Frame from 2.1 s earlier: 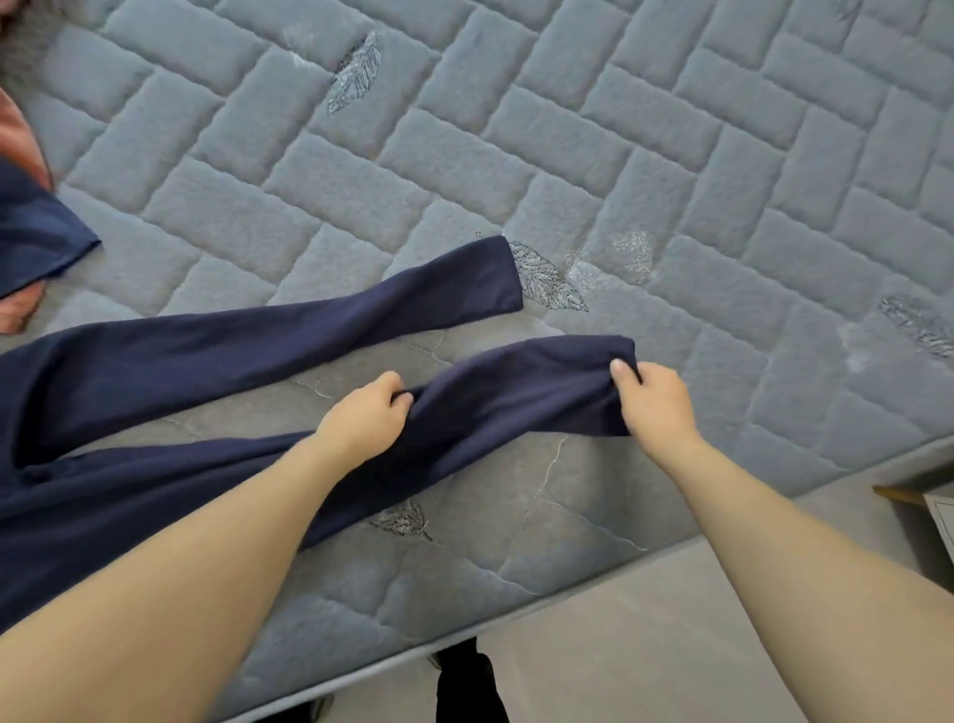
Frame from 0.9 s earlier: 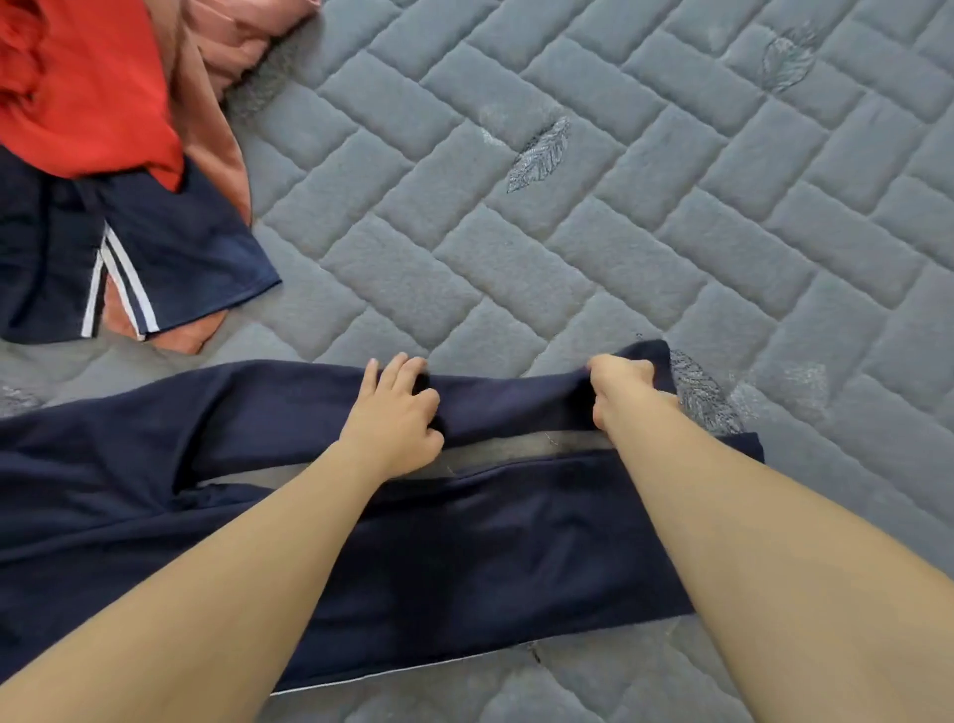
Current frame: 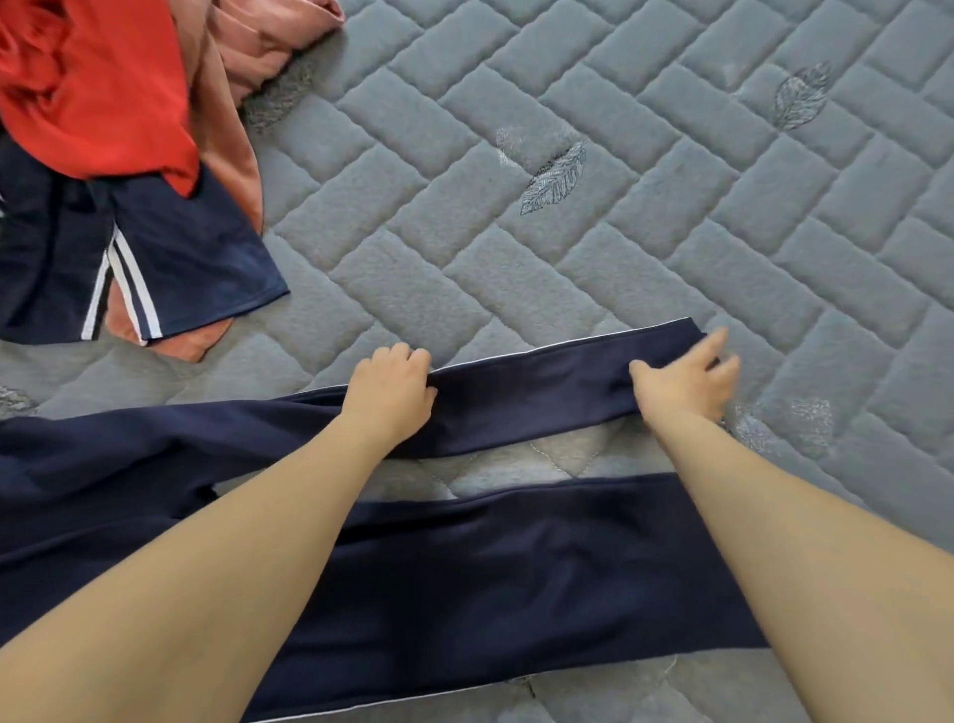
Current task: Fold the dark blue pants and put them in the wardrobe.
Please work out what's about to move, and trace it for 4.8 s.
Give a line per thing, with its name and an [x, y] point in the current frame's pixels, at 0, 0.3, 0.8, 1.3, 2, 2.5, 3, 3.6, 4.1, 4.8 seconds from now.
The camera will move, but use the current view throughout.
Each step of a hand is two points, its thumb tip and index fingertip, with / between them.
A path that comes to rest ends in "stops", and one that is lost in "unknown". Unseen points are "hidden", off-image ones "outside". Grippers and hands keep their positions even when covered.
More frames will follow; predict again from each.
dark blue pants with white stripes: [402, 566] [382, 564] [387, 523] [415, 530] [363, 532] [300, 520] [199, 570] [294, 585] [293, 586] [382, 604]
left hand: [434, 380]/[418, 371] [437, 395]/[429, 390] [378, 328]/[377, 341] [449, 409]/[428, 361] [258, 434]/[253, 395] [74, 441]/[85, 390] outside [48, 710]/[75, 696] [467, 625]/[468, 573] [548, 656]/[544, 637]
right hand: [636, 365]/[723, 329] [557, 389]/[566, 384] [683, 409]/[690, 395] [652, 396]/[716, 415] [432, 456]/[432, 414] [280, 397]/[268, 349] [226, 397]/[200, 389] [278, 674]/[293, 668] [577, 473]/[621, 490] [752, 601]/[738, 590]

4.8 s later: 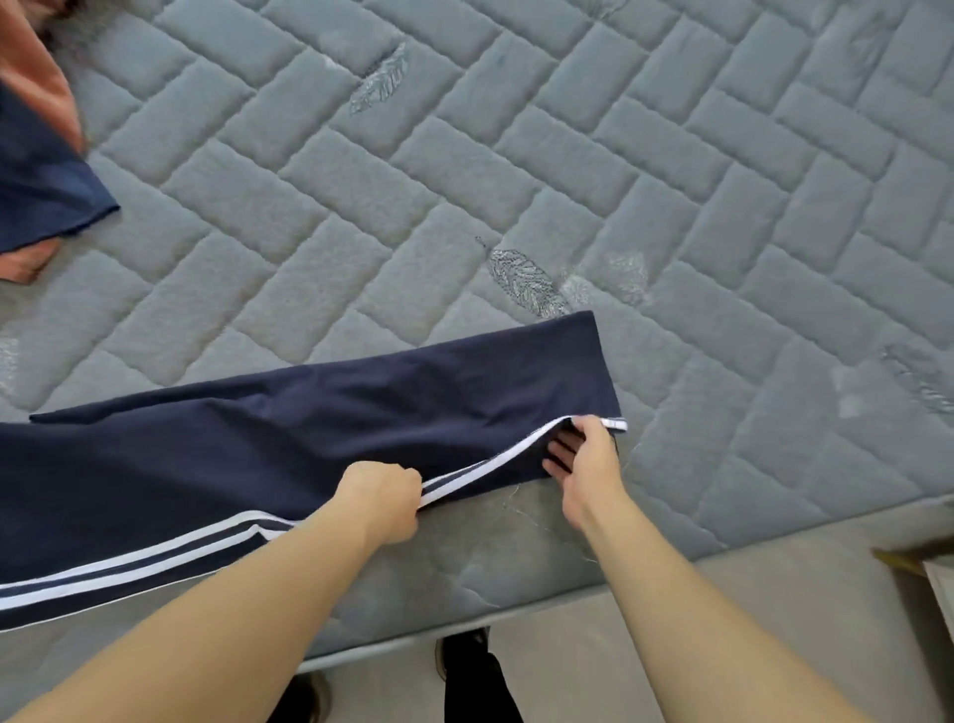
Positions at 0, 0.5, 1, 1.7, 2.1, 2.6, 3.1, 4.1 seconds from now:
dark blue pants with white stripes: [224, 462] [221, 459] [217, 457] [187, 456] [102, 466] [36, 510] [54, 498] [15, 517]
left hand: [403, 499]/[402, 488] [441, 484]/[466, 468] [458, 472]/[456, 446] [393, 447]/[353, 383] [298, 408]/[306, 404] outside outside outside
right hand: [571, 421]/[566, 420] [642, 377]/[602, 412] [568, 419]/[580, 417] [576, 429]/[580, 427] [479, 448]/[480, 452] [110, 509]/[127, 500] outside [59, 443]/[149, 385]

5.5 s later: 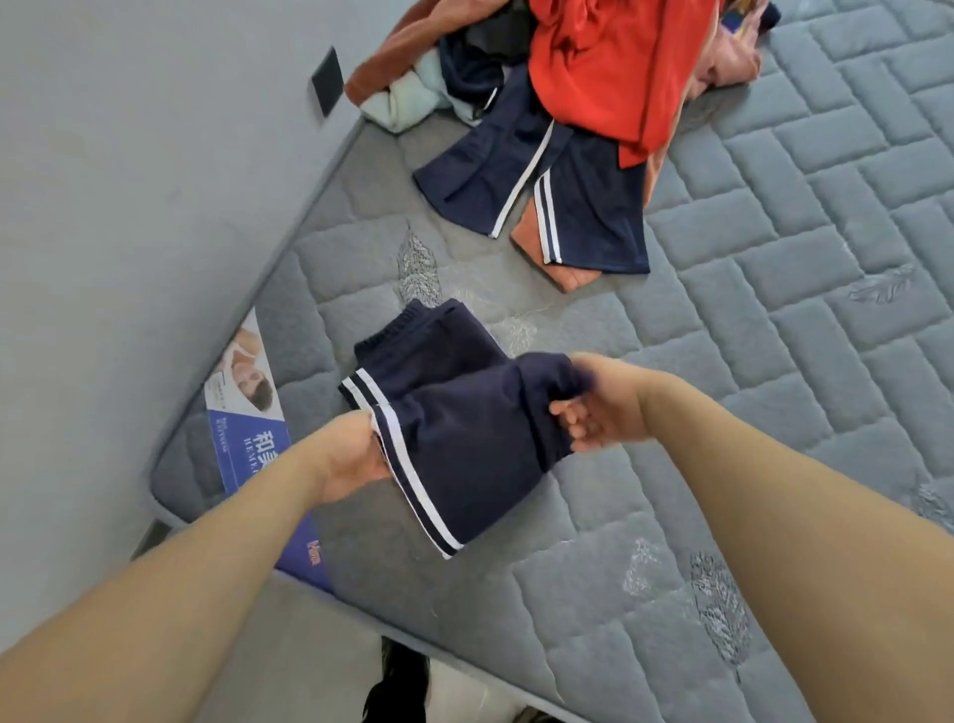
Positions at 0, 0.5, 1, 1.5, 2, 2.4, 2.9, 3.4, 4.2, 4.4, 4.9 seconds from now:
dark blue pants with white stripes: [470, 440] [452, 418] [470, 434] [679, 570] outside hidden hidden hidden hidden hidden hidden
left hand: [417, 419]/[437, 418] [341, 352]/[331, 356] [401, 350]/[404, 358] [730, 506]/[701, 472] outside unknown
right hand: [557, 381]/[556, 409] [456, 317]/[475, 301] [452, 335]/[471, 361] [809, 532]/[758, 550] outside unknown

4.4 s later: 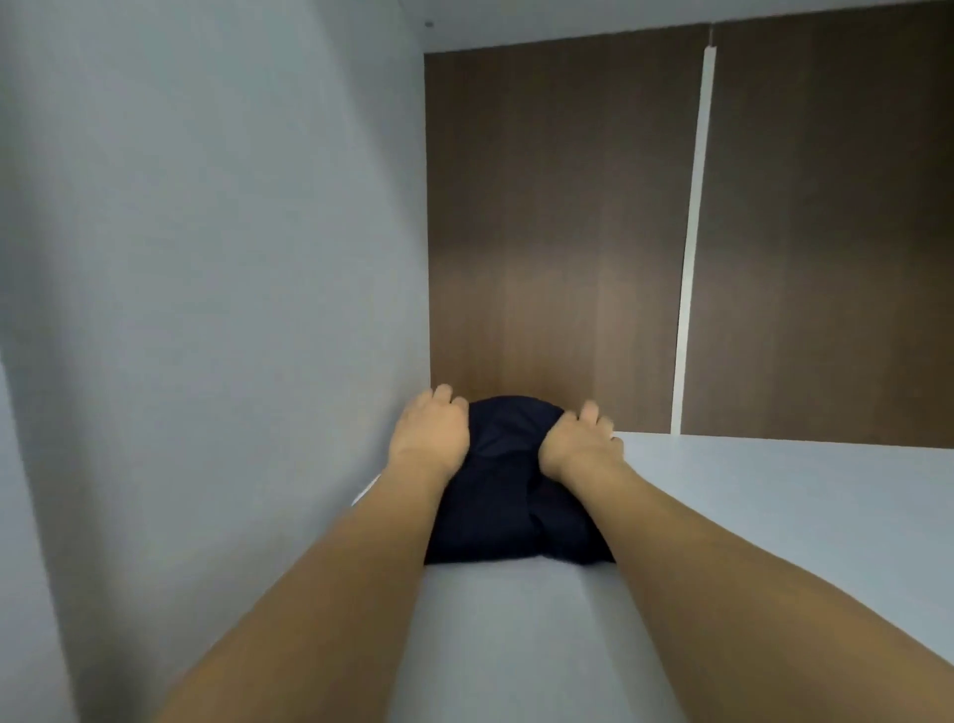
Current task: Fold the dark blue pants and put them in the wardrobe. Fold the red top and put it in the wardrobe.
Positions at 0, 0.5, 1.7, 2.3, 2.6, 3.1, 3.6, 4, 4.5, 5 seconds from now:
dark blue pants with white stripes: [510, 480] [505, 455] [579, 561] hidden hidden hidden hidden hidden hidden hidden
left hand: [444, 417]/[451, 411] [447, 408]/[460, 413] outside unknown
right hand: [554, 458]/[572, 421] [543, 438]/[549, 436] unknown

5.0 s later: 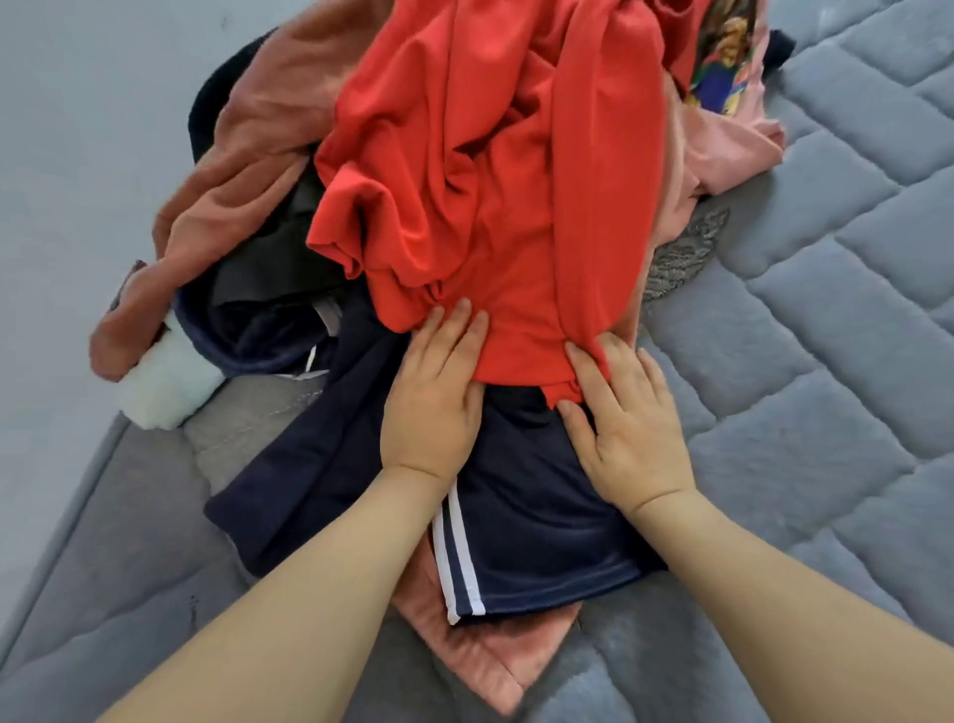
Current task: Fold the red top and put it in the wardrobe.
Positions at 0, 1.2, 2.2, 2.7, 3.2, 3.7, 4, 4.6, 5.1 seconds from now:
red polo shirt: [507, 179] outside outside outside outside hidden hidden outside hidden
left hand: [468, 368]/[478, 310] outside outside outside outside outside unknown
right hand: [567, 392]/[574, 338] outside outside outside outside outside unknown

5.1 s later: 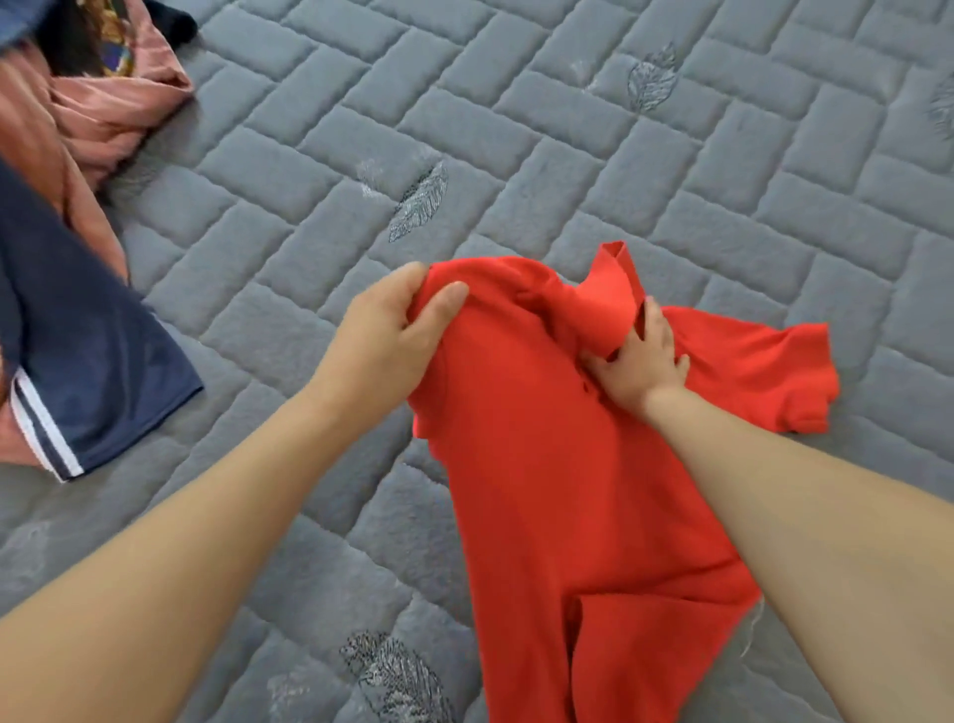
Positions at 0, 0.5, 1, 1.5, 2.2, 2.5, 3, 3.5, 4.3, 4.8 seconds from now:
red polo shirt: [589, 484] [572, 477] [574, 475] [564, 425] [581, 477] [571, 467] [574, 483] [545, 432] [561, 391] [559, 435]
left hand: [454, 282]/[421, 318] [494, 338]/[452, 309] [483, 326]/[464, 322] [473, 277]/[437, 223] [554, 581]/[560, 583] [478, 630]/[467, 626] [491, 655]/[460, 606] [468, 266]/[423, 227] [478, 261]/[445, 231] [484, 354]/[486, 311]
right hand: [581, 352]/[616, 304] [609, 333]/[639, 294] [611, 335]/[624, 325] [601, 289]/[621, 234] [687, 553]/[727, 599] [686, 584]/[686, 573] [765, 610]/[761, 601] [555, 261]/[597, 220] [577, 257]/[573, 236] [576, 312]/[577, 275]

